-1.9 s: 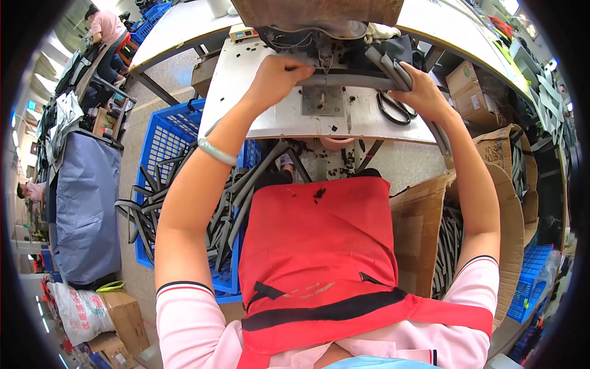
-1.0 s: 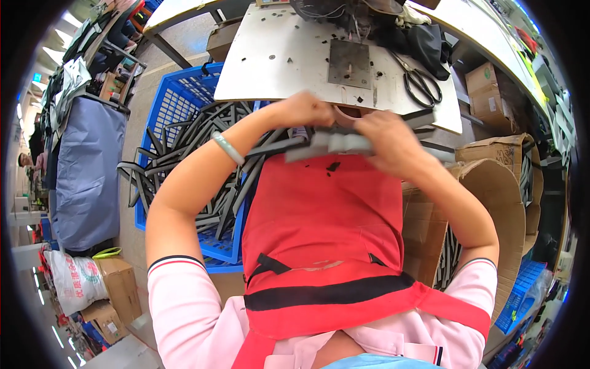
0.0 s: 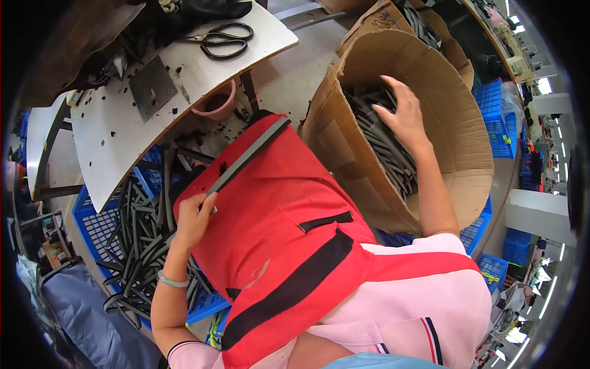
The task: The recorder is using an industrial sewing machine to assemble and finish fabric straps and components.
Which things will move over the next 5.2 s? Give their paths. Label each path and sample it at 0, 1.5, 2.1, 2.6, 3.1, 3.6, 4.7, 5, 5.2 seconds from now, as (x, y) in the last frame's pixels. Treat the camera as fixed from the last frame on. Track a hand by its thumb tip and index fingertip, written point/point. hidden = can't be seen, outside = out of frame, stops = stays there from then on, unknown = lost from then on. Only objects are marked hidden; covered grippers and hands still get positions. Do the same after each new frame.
long grey and black strap: (235, 168) (154, 97) (138, 79) (204, 130) (163, 146) (142, 90) (157, 166) (144, 118) (139, 102)
bundle of grey strap pieces: hidden hidden hidden (228, 135) (229, 66) (215, 32) (213, 84) (214, 48) (206, 38)
left hand: (215, 196)/(212, 212) (136, 105)/(142, 107) (128, 80)/(134, 83) (191, 103)/(191, 104) (162, 146)/(175, 154) (134, 94)/(138, 96) (160, 144)/(168, 159) (139, 119)/(141, 117) (131, 103)/(134, 105)
right hand: (378, 107)/(386, 76) (187, 81)/(179, 61) (171, 55)/(162, 41) (173, 192)/(170, 190) (210, 102)/(201, 83) (186, 63)/(180, 45) (194, 124)/(184, 110) (195, 83)/(186, 54) (182, 73)/(177, 44)

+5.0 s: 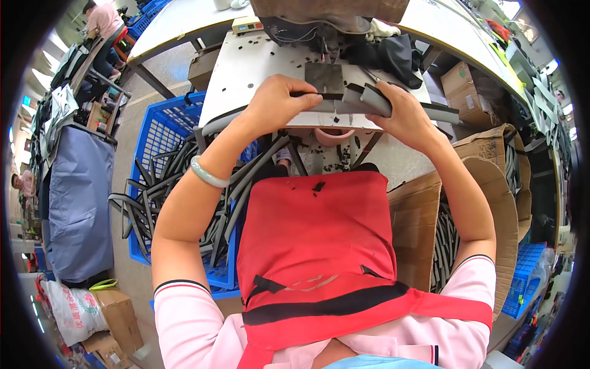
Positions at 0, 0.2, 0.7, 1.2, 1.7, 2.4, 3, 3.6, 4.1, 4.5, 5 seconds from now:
long grey and black strap: (318, 103) (320, 88) (318, 70) (350, 130) (326, 103) (324, 72) (369, 133) (323, 113) (324, 84) (323, 72) (315, 72)
bundle of grey strap pieces: (401, 104) (398, 91) (394, 73) (358, 163) (400, 105) (398, 80) (373, 161) (407, 110) (403, 88) (400, 76) (404, 78)
left hand: (319, 102)/(313, 100) (316, 83)/(311, 85) (317, 63)/(314, 69) (361, 114)/(355, 116) (319, 99)/(315, 96) (324, 65)/(322, 68) (375, 118)/(371, 121) (324, 111)/(319, 107) (318, 76)/(314, 75) (318, 64)/(315, 65) (313, 63)/(312, 64)
right hand: (372, 115)/(379, 90) (367, 99)/(375, 75) (364, 80)/(373, 49) (300, 177)/(300, 171) (377, 119)/(381, 82) (371, 86)/(377, 52) (310, 175)/(309, 168) (385, 128)/(391, 85) (376, 95)/(383, 63) (374, 83)/(380, 54) (375, 83)/(375, 60)

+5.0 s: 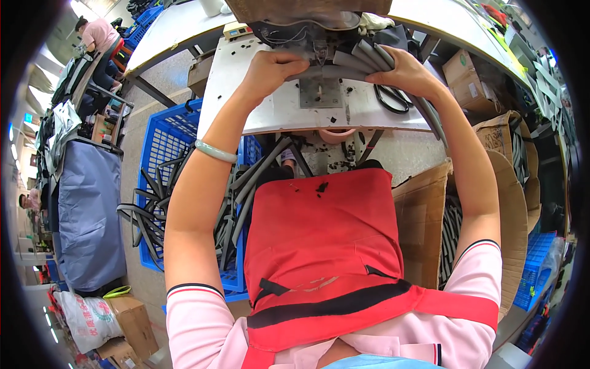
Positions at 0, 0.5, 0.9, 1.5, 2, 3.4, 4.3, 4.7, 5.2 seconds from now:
long grey and black strap: (309, 72) (224, 122) (269, 137) (343, 195) (322, 209) (319, 68) (308, 122) (319, 85) (317, 69)
bundle of grey strap pieces: (400, 72) (498, 171) hidden hidden hidden hidden hidden hidden hidden
bundle of grey strap pieces: hidden hidden hidden hidden hidden hidden (388, 123) (394, 90) (396, 72)
left hand: (305, 64)/(305, 64) (258, 99)/(252, 98) (283, 122)/(279, 124) (295, 217)/(298, 212) (332, 211)/(328, 209) (317, 61)/(317, 65) (310, 119)/(308, 123) (316, 80)/(314, 84) (314, 60)/(315, 64)
right hand: (370, 79)/(370, 55) (484, 167)/(505, 155) (435, 188)/(443, 169) (371, 191)/(363, 192) (337, 234)/(317, 211) (360, 73)/(359, 58) (359, 133)/(363, 112) (365, 94)/(370, 74) (365, 75)/(368, 56)

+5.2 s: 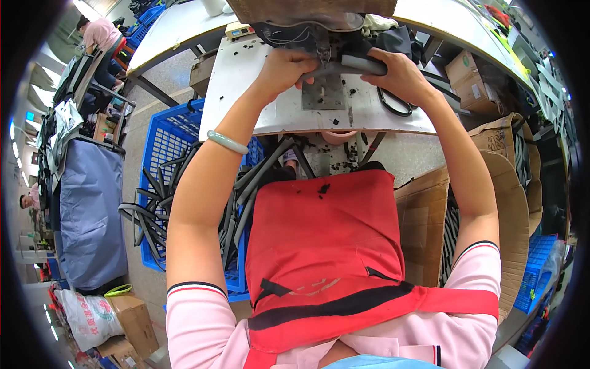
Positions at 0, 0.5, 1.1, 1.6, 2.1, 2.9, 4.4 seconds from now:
long grey and black strap: (319, 70) (300, 168) (311, 103) (308, 83) (298, 72) (304, 127) (263, 189)
bundle of grey strap pieces: (398, 74) (355, 155) (399, 98) (395, 85) (395, 71) (390, 116) (353, 170)
left hand: (316, 62)/(317, 65) (345, 114)/(336, 127) (306, 97)/(302, 99) (303, 76)/(298, 78) (294, 63)/(293, 65) (307, 122)/(306, 125) (320, 137)/(315, 145)
right hand: (367, 77)/(371, 58) (312, 172)/(311, 168) (375, 108)/(382, 86) (369, 92)/(377, 64) (373, 77)/(381, 53) (381, 130)/(376, 106) (340, 181)/(333, 166)

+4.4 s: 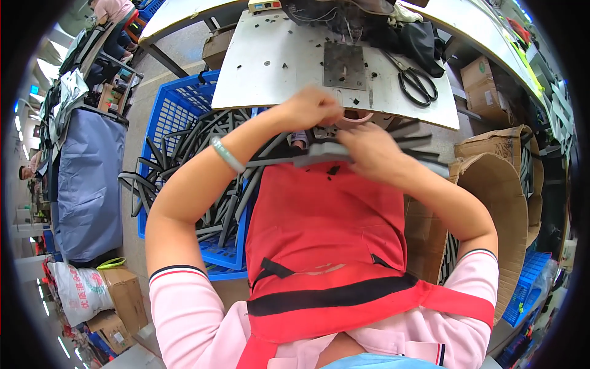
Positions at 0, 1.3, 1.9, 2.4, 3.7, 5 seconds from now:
long grey and black strap: (275, 161) (350, 57) (251, 86) (274, 116) (317, 95) (287, 158)
bundle of grey strap pieces: (369, 152) (438, 77) (510, 172) hidden hidden hidden
left hand: (340, 114)/(333, 122) (347, 54)/(342, 57) (259, 67)/(260, 70) (286, 88)/(288, 93) (351, 91)/(346, 82) (360, 100)/(356, 105)
right hand: (354, 162)/(349, 145) (423, 82)/(426, 68) (500, 166)/(516, 157) (447, 198)/(453, 188) (385, 106)/(387, 89) (337, 143)/(336, 136)

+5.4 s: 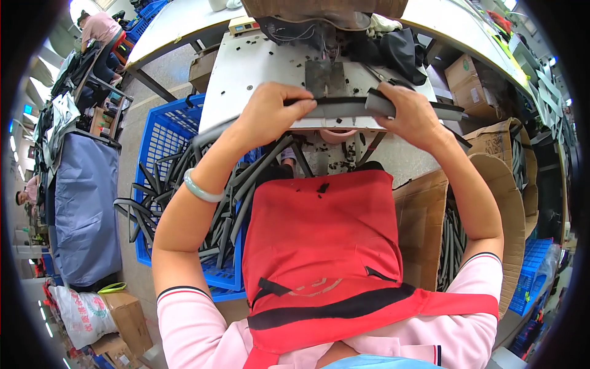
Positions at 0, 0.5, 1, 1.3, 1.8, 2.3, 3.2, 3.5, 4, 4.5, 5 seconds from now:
long grey and black strap: (313, 108) (321, 77) (305, 72) (334, 147) (311, 122) (322, 82) (275, 134) (266, 167) (324, 87) (328, 73) (292, 123)
bundle of grey strap pieces: (413, 110) (415, 88) (412, 83) (337, 173) (408, 115) (409, 84) (389, 133) (369, 158) (418, 95) (414, 84) (383, 145)
left hand: (312, 108)/(309, 108) (322, 74)/(319, 75) (309, 66)/(305, 66) (365, 118)/(357, 112) (316, 121)/(314, 132) (320, 78)/(315, 80) (321, 95)/(315, 92) (328, 131)/(323, 136) (322, 84)/(318, 82) (324, 71)/(320, 73) (327, 103)/(319, 100)
right hand: (379, 115)/(383, 94) (382, 91)/(386, 66) (382, 85)/(385, 62) (292, 185)/(279, 177) (388, 127)/(395, 102) (388, 93)/(397, 72) (367, 130)/(363, 115) (343, 161)/(338, 149) (401, 107)/(409, 73) (397, 94)/(404, 64) (372, 146)/(363, 133)

